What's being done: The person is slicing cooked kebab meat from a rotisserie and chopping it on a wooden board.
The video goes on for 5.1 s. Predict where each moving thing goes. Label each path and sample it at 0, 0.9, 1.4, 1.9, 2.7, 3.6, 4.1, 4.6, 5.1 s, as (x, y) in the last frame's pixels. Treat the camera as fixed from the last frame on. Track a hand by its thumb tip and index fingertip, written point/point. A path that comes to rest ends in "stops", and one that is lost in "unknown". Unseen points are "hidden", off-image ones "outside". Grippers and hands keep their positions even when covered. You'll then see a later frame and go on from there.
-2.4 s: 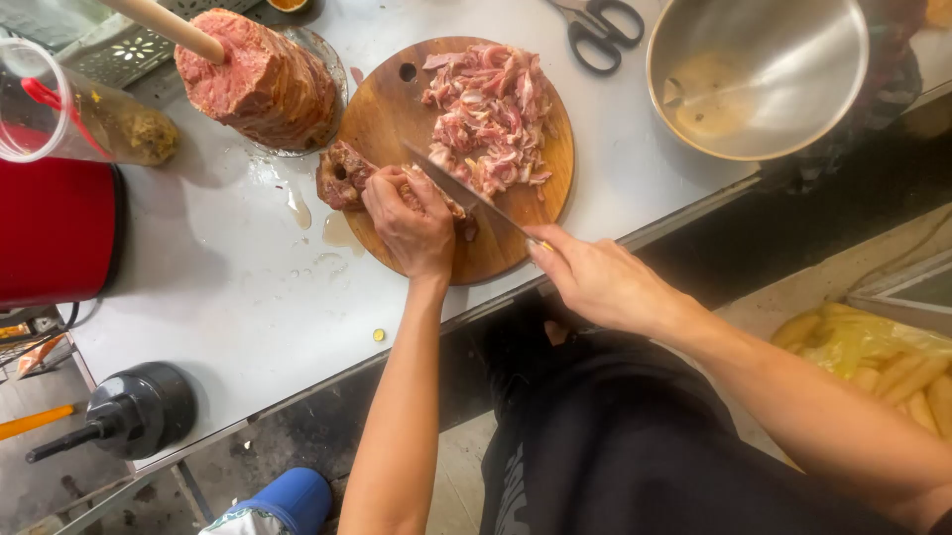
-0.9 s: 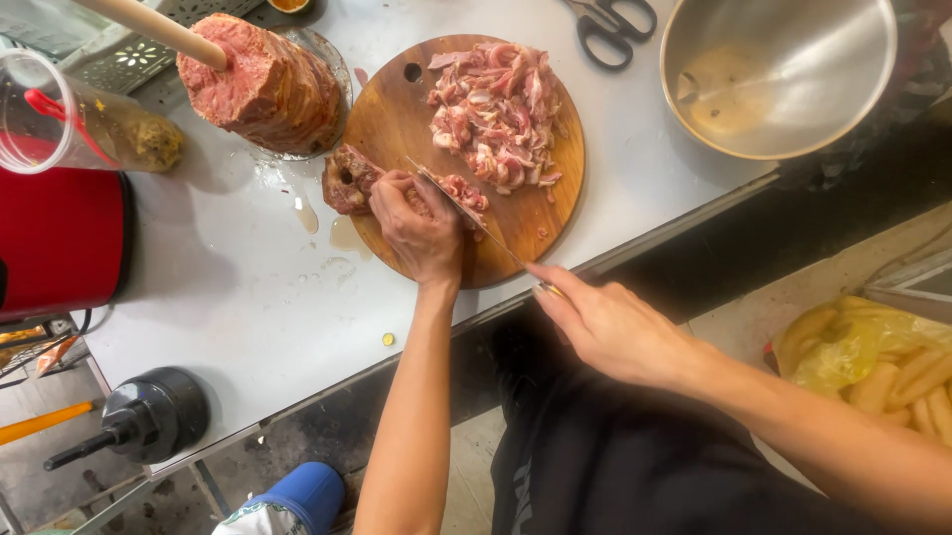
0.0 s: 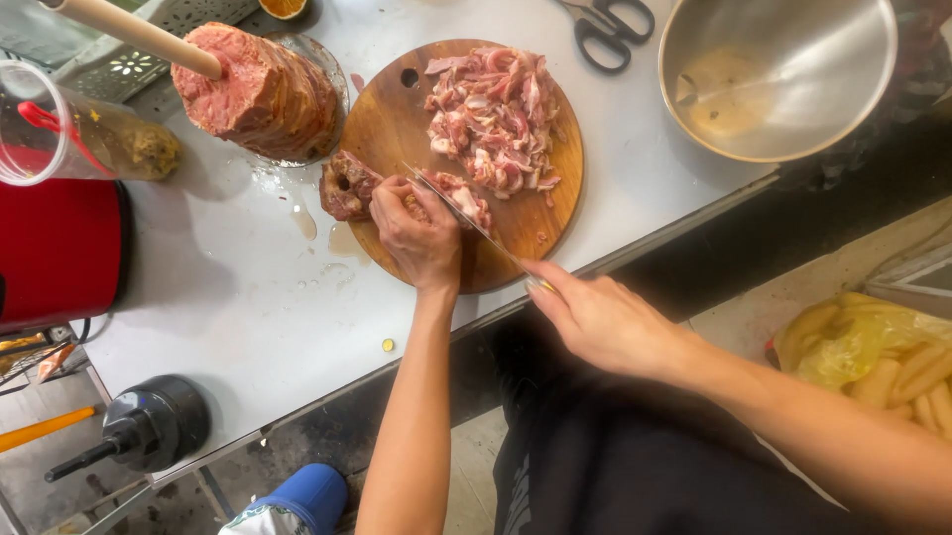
kitchen knife with wooden handle: (497, 245) (517, 216) (496, 250) (550, 221) (592, 197) (595, 168) (614, 134) (645, 110) (589, 122)
large pile of sliced meat: (492, 117) (492, 117) (492, 117) (506, 119) (495, 98) (545, 128) (548, 140) (548, 140) (539, 150)
left hand: (417, 183)/(419, 196) (417, 187)/(420, 203) (416, 191)/(417, 202) (431, 188)/(430, 192) (578, 212)/(569, 142) (497, 89)/(473, 71) (471, 27)/(442, 5) (484, 19)/(486, 8) (485, 70)/(487, 63)
right hand: (535, 293)/(519, 277) (560, 259)/(544, 248) (529, 288)/(514, 272) (584, 267)/(568, 237) (637, 269)/(667, 157) (632, 212)/(612, 189) (640, 182)/(626, 159) (668, 153)/(652, 143) (626, 166)/(609, 142)

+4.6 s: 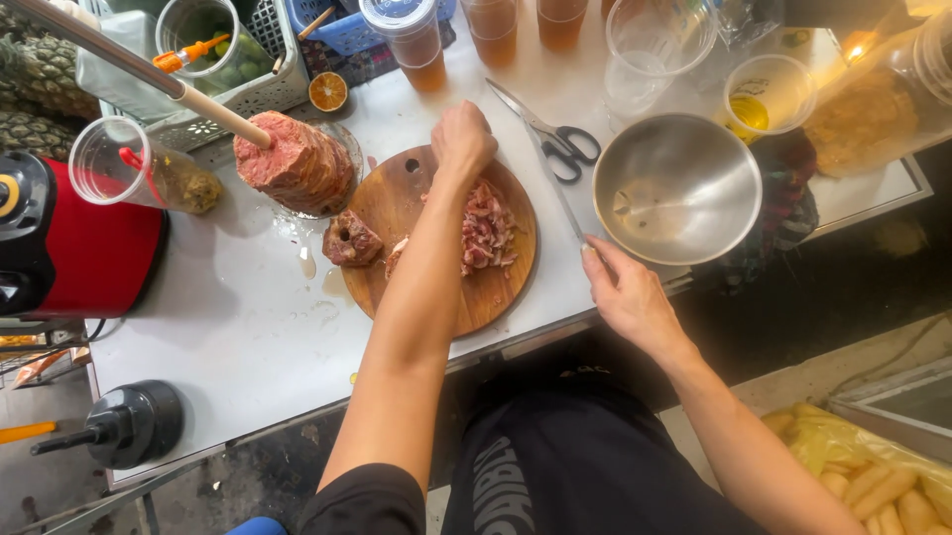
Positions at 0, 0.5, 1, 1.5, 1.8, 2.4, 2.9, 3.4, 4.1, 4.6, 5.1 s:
kitchen knife with wooden handle: (573, 220) (533, 222) (524, 254) (523, 280) (520, 285) (748, 223) (744, 233) (674, 239) (719, 215) (697, 234) (677, 250)
large pile of sliced meat: (485, 226) (489, 235) (468, 230) (469, 219) (469, 208) (677, 199) (655, 209) stops
browned meat chunk with pale cut face: (397, 259) (397, 259) (397, 259) (397, 259) (397, 259) (397, 259) (397, 259) (397, 259) (397, 259) (397, 259) (431, 274)
left hand: (483, 138)/(486, 131) (472, 174)/(476, 169) (470, 196)/(433, 186) (494, 207)/(464, 184) (494, 212)/(471, 178) (673, 141)/(678, 153) (747, 234)/(741, 167) (459, 180)/(443, 162) (620, 210)/(636, 189) (479, 225)/(474, 208) (436, 276)/(412, 278)
right hand: (584, 253)/(582, 245) (554, 258)/(550, 239) (549, 290)/(543, 274) (545, 294)/(524, 286) (541, 304)/(515, 299) (782, 295)/(769, 263) (771, 279)/(738, 265) (700, 290)/(678, 266) (725, 274)/(712, 244) unknown

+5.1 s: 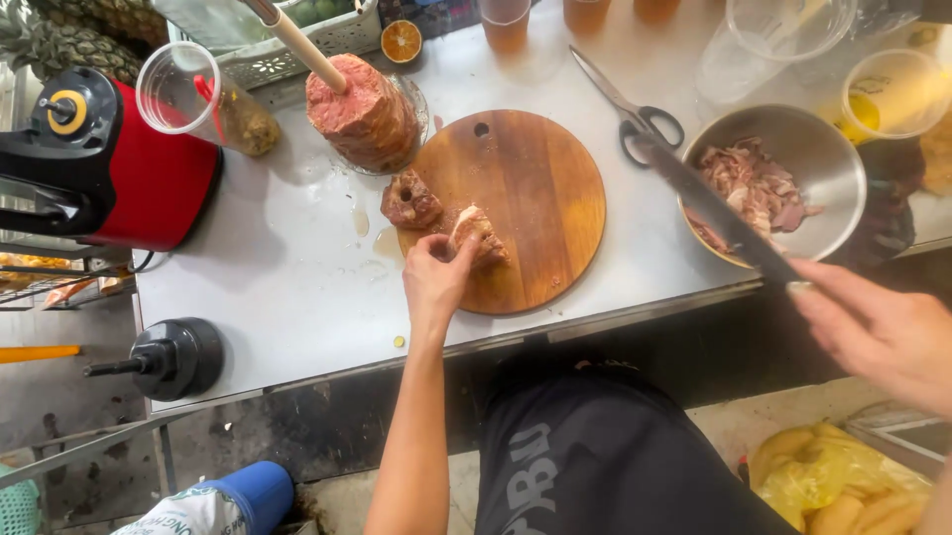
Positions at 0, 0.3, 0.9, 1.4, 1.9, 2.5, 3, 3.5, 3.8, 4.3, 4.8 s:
kitchen knife with wooden handle: (744, 241) (617, 243) (552, 245) (545, 231) (537, 212) (557, 258) (546, 239) (543, 231) (565, 234) (536, 234) (537, 217)
browned meat chunk with pale cut face: (476, 238) (515, 209) (502, 200) (500, 194) (504, 194) (505, 196) (506, 197) (508, 194) (511, 198) (507, 196) (505, 193)
left hand: (482, 241)/(452, 239) (523, 215)/(485, 188) (502, 173)/(502, 183) (513, 183)/(500, 177) (518, 185)/(503, 176) (515, 186)/(505, 177) (519, 189)/(508, 181) stops
right hand: (785, 303)/(764, 273) (643, 294)/(633, 266) (566, 288)/(562, 262) (562, 275)/(556, 250) (556, 263)/(549, 239) (574, 304)/(567, 281) (561, 286)/(554, 264) (558, 280)/(552, 262) (574, 281)/(570, 261) (548, 280)/(542, 256) (553, 271)/(543, 247)

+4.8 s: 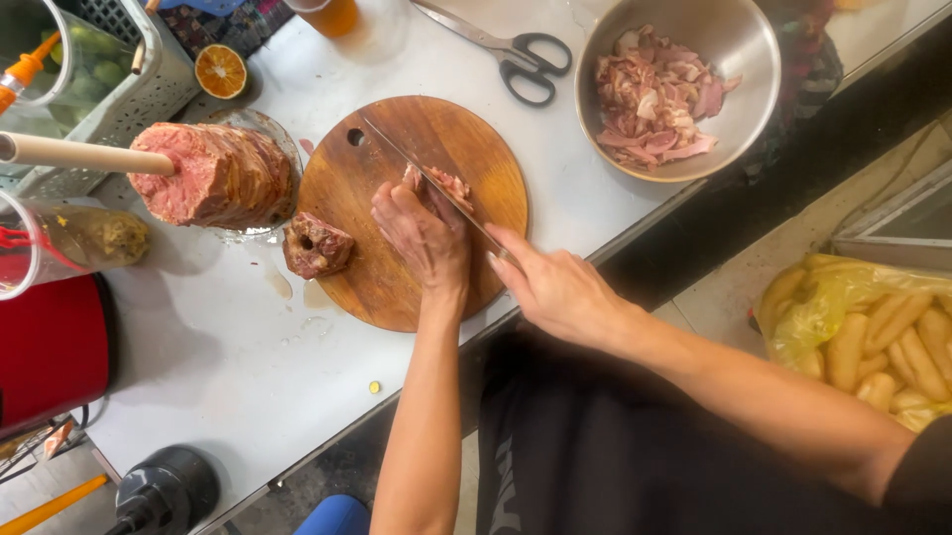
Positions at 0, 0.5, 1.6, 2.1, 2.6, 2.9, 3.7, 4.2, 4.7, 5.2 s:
kitchen knife with wooden handle: (469, 215) (512, 255) (499, 220) (497, 245) (477, 225) (506, 245) (504, 242) (484, 229) (459, 222) (483, 229)
small bunch of thin meat slices: (452, 186) (452, 186) (457, 171) (440, 170) stops
left hand: (433, 183)/(421, 184) (431, 183)/(424, 188) (413, 180)/(417, 189) (423, 179)/(423, 192) stops
right hand: (510, 269)/(490, 241) (543, 297)/(524, 270) (522, 262)/(509, 238) (535, 290)/(519, 261) (520, 267)/(501, 243) (542, 280)/(523, 258) (537, 278)/(520, 253) (522, 267)/(507, 247) (503, 265)/(487, 241) (524, 273)/(504, 247)

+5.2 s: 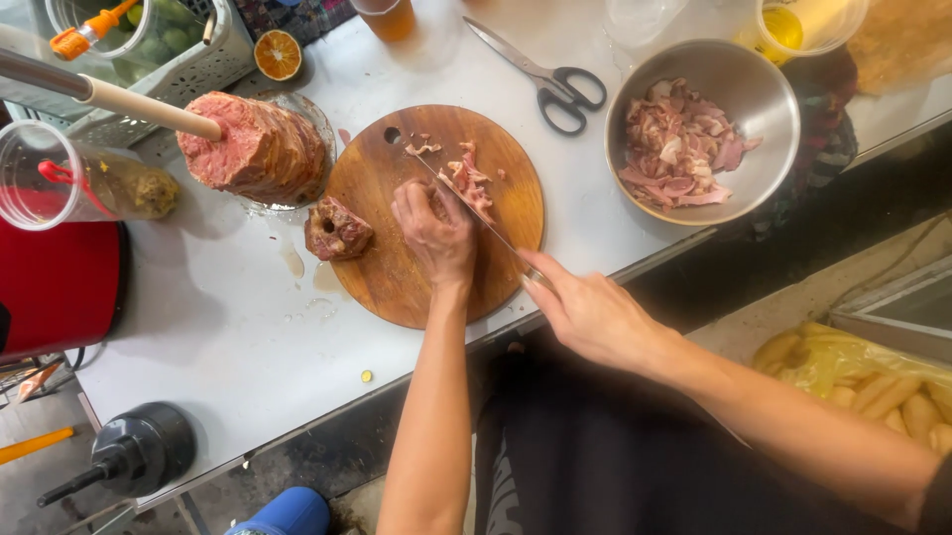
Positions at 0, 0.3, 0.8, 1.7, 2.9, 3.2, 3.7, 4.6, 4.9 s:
kitchen knife with wooden handle: (501, 238) (469, 211) (506, 233) (514, 226) (484, 231) (461, 206) (477, 223) (500, 247) (504, 224)
right hand: (533, 286)/(517, 258) (505, 253)/(488, 231) (539, 281)/(525, 260) (546, 268)/(535, 249) (519, 273)/(502, 251) (498, 255)/(486, 234) (509, 271)/(498, 250) (530, 287)/(521, 270) (530, 272)/(520, 251)

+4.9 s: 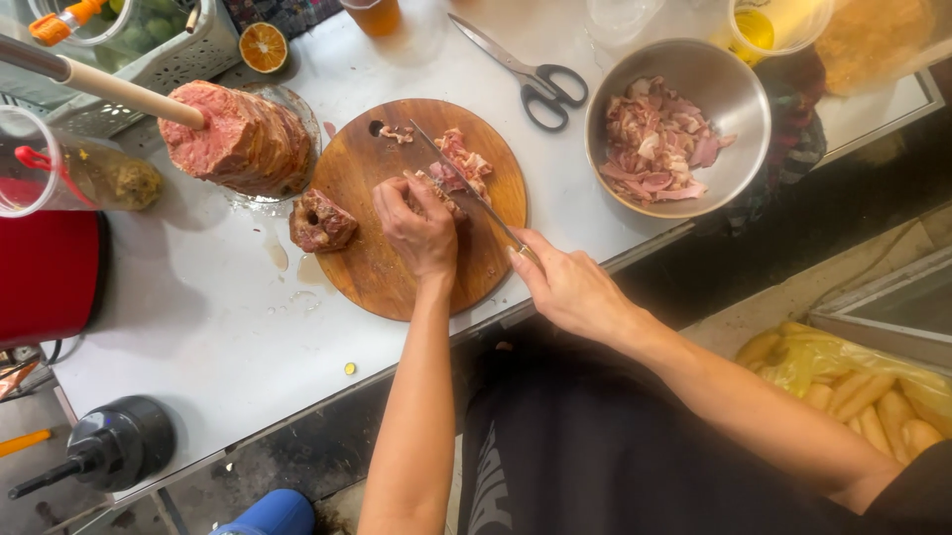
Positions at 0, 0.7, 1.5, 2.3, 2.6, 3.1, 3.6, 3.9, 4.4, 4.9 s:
kitchen knife with wooden handle: (489, 211) (519, 233) (484, 235) (484, 230) (455, 204) (479, 226) (499, 221) (470, 226) (461, 221) (493, 246)
right hand: (515, 258)/(506, 239) (544, 278)/(531, 256) (519, 284)/(504, 259) (518, 275)/(504, 255) (497, 248)/(483, 229) (516, 272)/(504, 251) (526, 267)/(516, 247) (502, 272)/(491, 245) (501, 270)/(486, 247) (521, 289)/(508, 267)

